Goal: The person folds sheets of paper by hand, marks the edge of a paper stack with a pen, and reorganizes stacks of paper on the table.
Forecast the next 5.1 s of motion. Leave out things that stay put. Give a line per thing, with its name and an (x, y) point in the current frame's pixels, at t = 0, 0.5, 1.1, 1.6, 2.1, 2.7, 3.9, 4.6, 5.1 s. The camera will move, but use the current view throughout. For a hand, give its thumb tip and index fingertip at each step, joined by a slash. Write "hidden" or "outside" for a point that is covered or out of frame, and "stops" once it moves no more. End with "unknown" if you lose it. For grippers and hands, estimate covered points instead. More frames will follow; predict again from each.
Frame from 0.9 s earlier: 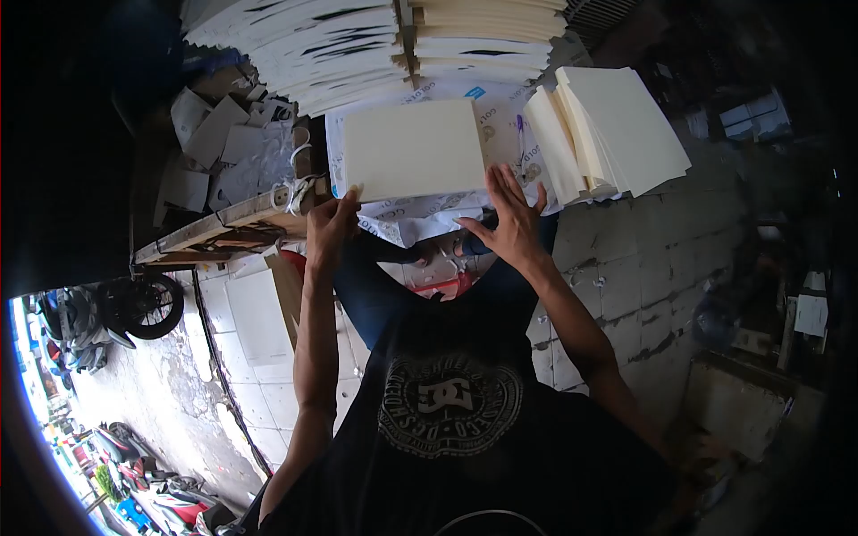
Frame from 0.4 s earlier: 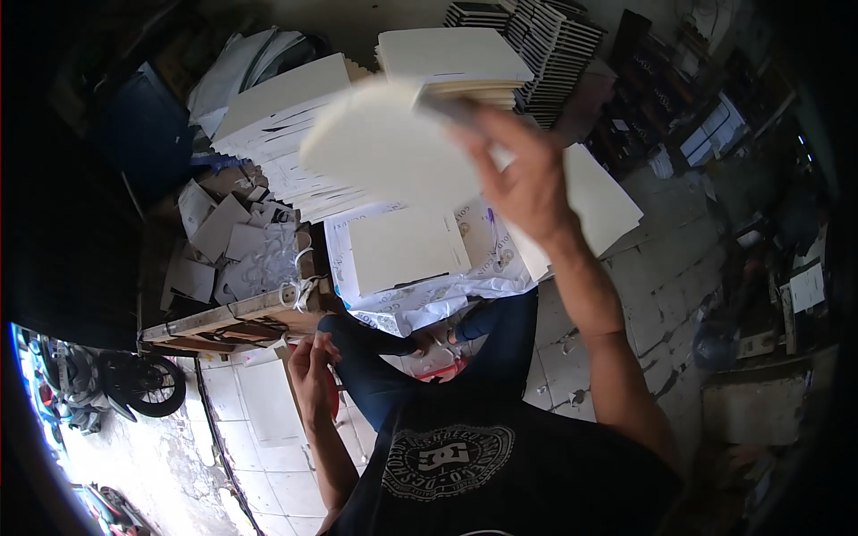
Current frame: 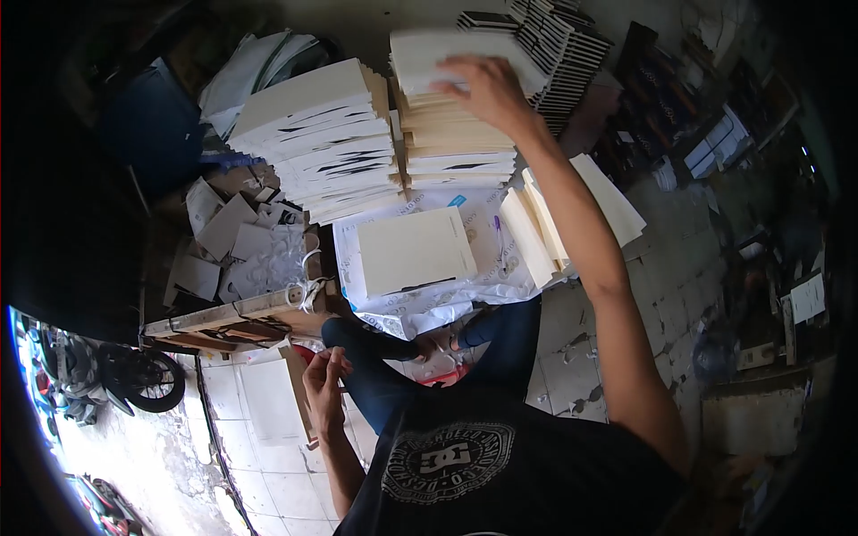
cream paper booklet: (456, 60) (470, 73) stops
cream folded paper sheet: (607, 201) (582, 206) (496, 355) (444, 379) (552, 280) (422, 241) (414, 244) stops
left hand: (335, 352)/(344, 353) (351, 331)/(357, 337) (502, 307)/(503, 287) (440, 332)/(438, 320) (264, 272)/(249, 263) (375, 305)/(365, 298) (370, 297)/(364, 294) stops
right hand: (439, 75)/(443, 53) (635, 211)/(644, 216) (537, 294)/(532, 296) (446, 328)/(443, 328) (641, 296)/(638, 280) (475, 255)/(476, 255) (464, 256)/(465, 255) stops

